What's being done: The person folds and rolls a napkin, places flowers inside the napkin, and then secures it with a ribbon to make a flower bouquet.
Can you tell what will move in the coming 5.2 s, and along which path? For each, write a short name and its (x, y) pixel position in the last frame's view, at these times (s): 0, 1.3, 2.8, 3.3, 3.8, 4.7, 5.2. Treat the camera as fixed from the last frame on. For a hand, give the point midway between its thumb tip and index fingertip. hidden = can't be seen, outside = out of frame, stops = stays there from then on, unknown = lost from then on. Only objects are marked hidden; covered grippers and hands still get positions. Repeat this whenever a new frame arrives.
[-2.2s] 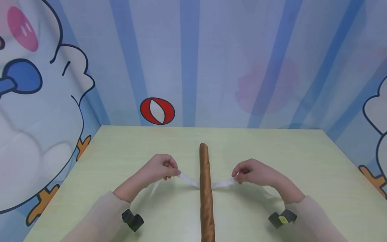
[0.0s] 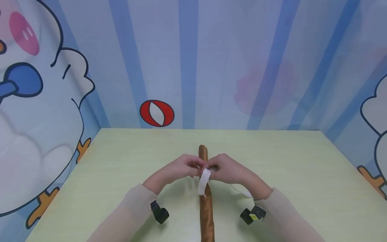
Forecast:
left hand: (204, 166) (203, 171) (204, 164) (205, 161) (206, 161) (207, 156) (207, 150)

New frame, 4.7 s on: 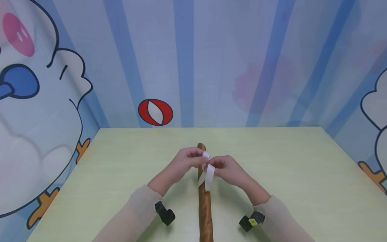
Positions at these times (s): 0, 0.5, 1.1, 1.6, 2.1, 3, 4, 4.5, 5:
left hand: (206, 155) (206, 148) (202, 150) (202, 161) (202, 167) stops

